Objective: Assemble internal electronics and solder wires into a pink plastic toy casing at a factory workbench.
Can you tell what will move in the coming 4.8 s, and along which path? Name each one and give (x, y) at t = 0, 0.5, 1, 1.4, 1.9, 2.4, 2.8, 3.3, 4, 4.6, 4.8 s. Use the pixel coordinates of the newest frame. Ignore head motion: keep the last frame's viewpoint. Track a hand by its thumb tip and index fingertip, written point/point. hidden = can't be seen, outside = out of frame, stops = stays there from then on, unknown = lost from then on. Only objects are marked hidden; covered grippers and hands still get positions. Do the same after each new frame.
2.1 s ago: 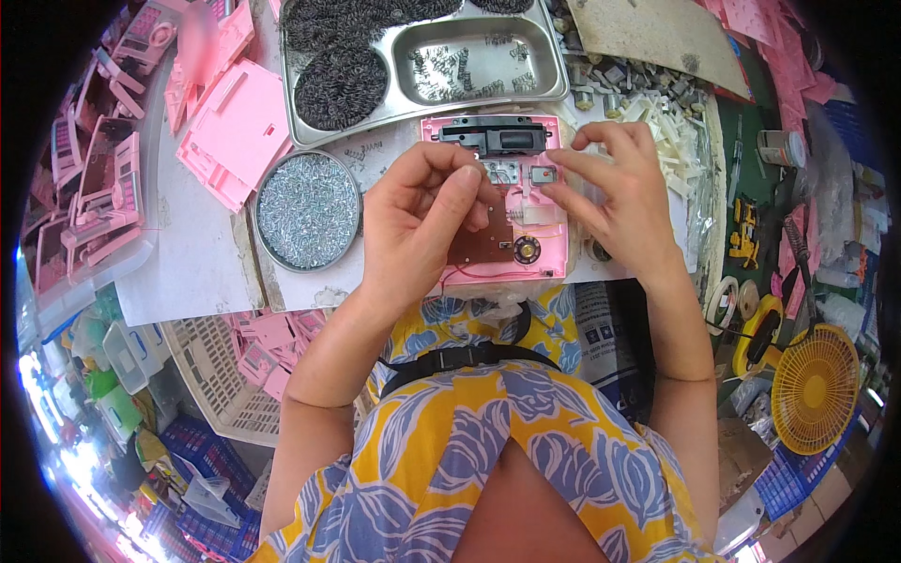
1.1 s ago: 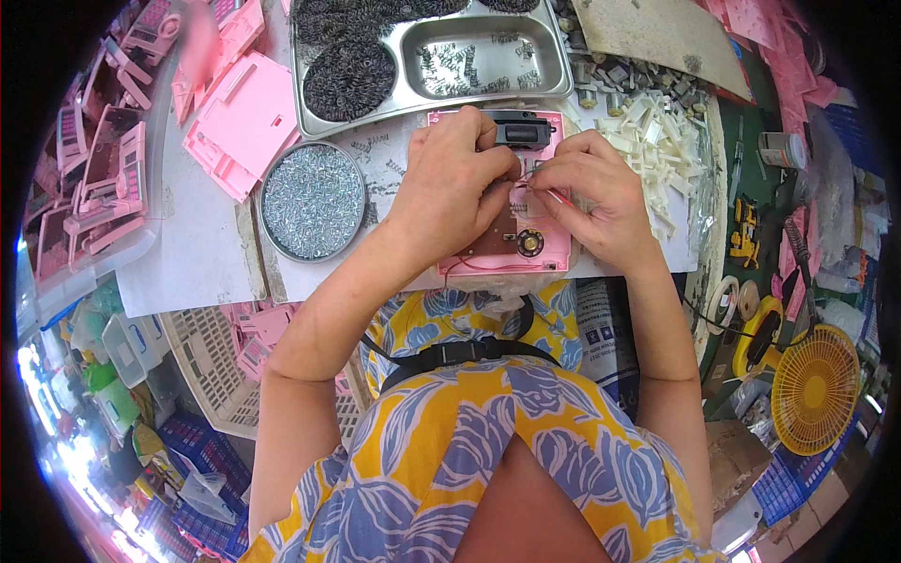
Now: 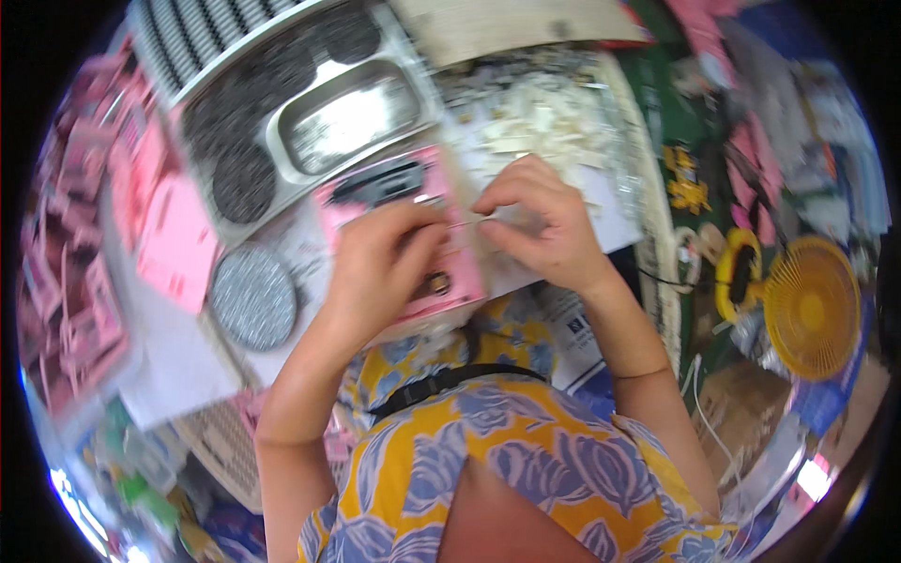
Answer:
black soldering iron: (742, 166) (742, 166) (737, 244) (479, 163) (485, 152) (591, 195) (566, 247) stops
thin white wire pair: (462, 221) (438, 215) (446, 206) (438, 209) (435, 208) (436, 211) (444, 207) stops
left hand: (433, 229)/(438, 222) (418, 223)/(418, 214) (425, 216)/(425, 202) stops
right hand: (496, 225)/(491, 209) (750, 195)/(753, 200) (751, 260)/(760, 231) (453, 213)/(445, 158) (449, 209)/(453, 149) (558, 205)/(568, 172) (548, 250)/(550, 225) stops

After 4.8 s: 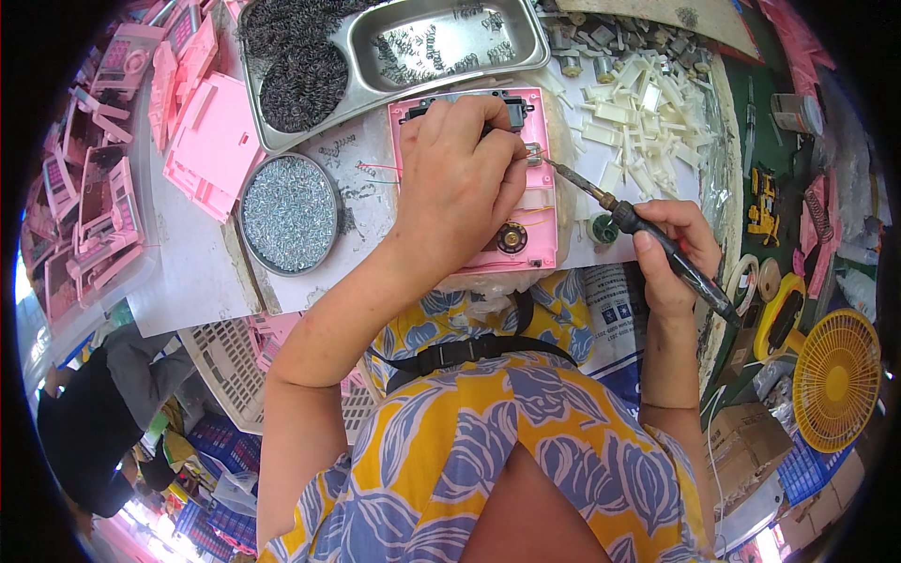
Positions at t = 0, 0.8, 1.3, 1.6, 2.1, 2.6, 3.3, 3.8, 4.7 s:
black soldering iron: (645, 232) (652, 234) (670, 216) (635, 238) (612, 250) (621, 246) (632, 241) (617, 232) (642, 234)
right hand: (634, 235)/(641, 205) (641, 240)/(656, 208) (660, 223)/(675, 200) (621, 239)/(638, 221) (598, 248)/(615, 239) (610, 248)/(626, 236) (619, 240)/(637, 227) (605, 232)/(621, 218) (629, 233)/(650, 218)

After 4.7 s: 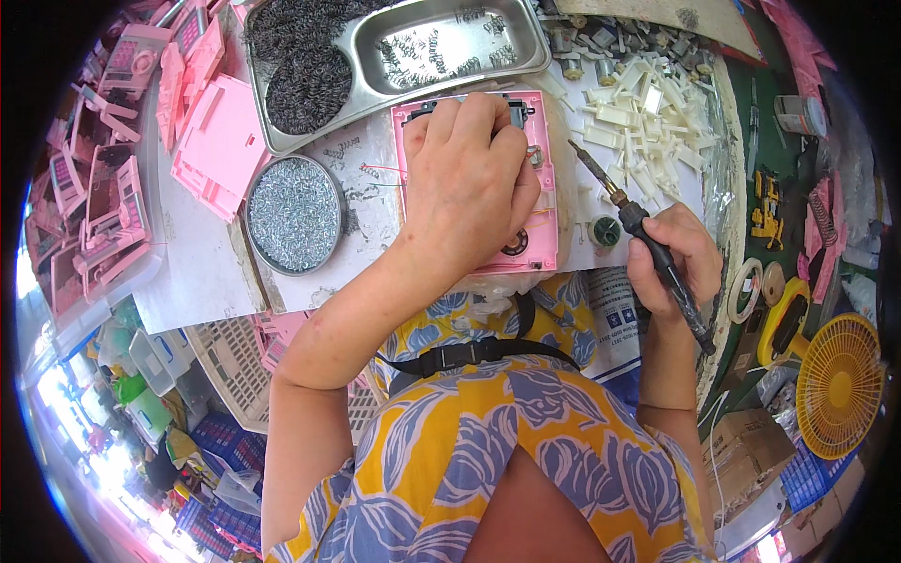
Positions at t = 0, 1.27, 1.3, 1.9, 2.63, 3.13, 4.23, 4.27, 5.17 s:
black soldering iron: (643, 236) (661, 224) (662, 223) (542, 110) (533, 139) (622, 175) (593, 205) (593, 205) (600, 208)
red and green wire pair: (383, 173) (422, 163) (424, 163) (482, 152) (468, 148) stops
thin white wire pair: (532, 153) (481, 157) (481, 157) hidden hidden hidden hidden hidden hidden
left hand: (522, 166)/(512, 155) (413, 189)/(410, 173) (414, 183)/(412, 169) (490, 165)/(481, 163) (464, 152)/(466, 155) (476, 156)/(462, 146) (463, 146)/(452, 140) stops
right hand: (630, 235)/(651, 220) (650, 226)/(671, 211) (652, 226)/(674, 210) (507, 156)/(508, 68) (497, 177)/(498, 122) (597, 197)/(608, 158) (579, 216)/(584, 177) (579, 217)/(583, 177) (587, 217)/(587, 184)

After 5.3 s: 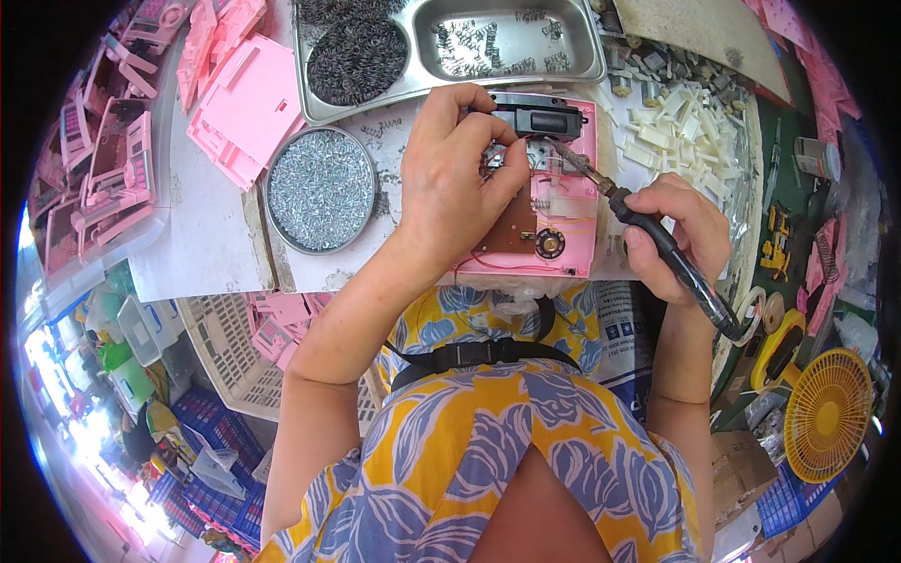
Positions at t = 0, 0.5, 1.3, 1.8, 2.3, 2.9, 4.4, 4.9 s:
black soldering iron: (642, 222) (637, 216) (634, 212) (635, 208) (675, 225) (684, 227) (652, 286) (649, 283)
red and green wire pair: (518, 142) (519, 142) (521, 141) (519, 139) (516, 141) (510, 141) (487, 147) (487, 147)
left hand: (514, 146)/(504, 136) (515, 144)/(504, 135) (515, 143)/(504, 137) (516, 144)/(507, 132) (513, 144)/(503, 134) (508, 146)/(503, 136) (540, 220)/(539, 213) (539, 222)/(540, 214)
right hand: (628, 229)/(633, 199) (622, 222)/(625, 192) (618, 220)/(619, 189) (617, 213)/(619, 182) (670, 240)/(677, 202) (679, 240)/(688, 203) (642, 294)/(645, 267) (639, 288)/(640, 260)

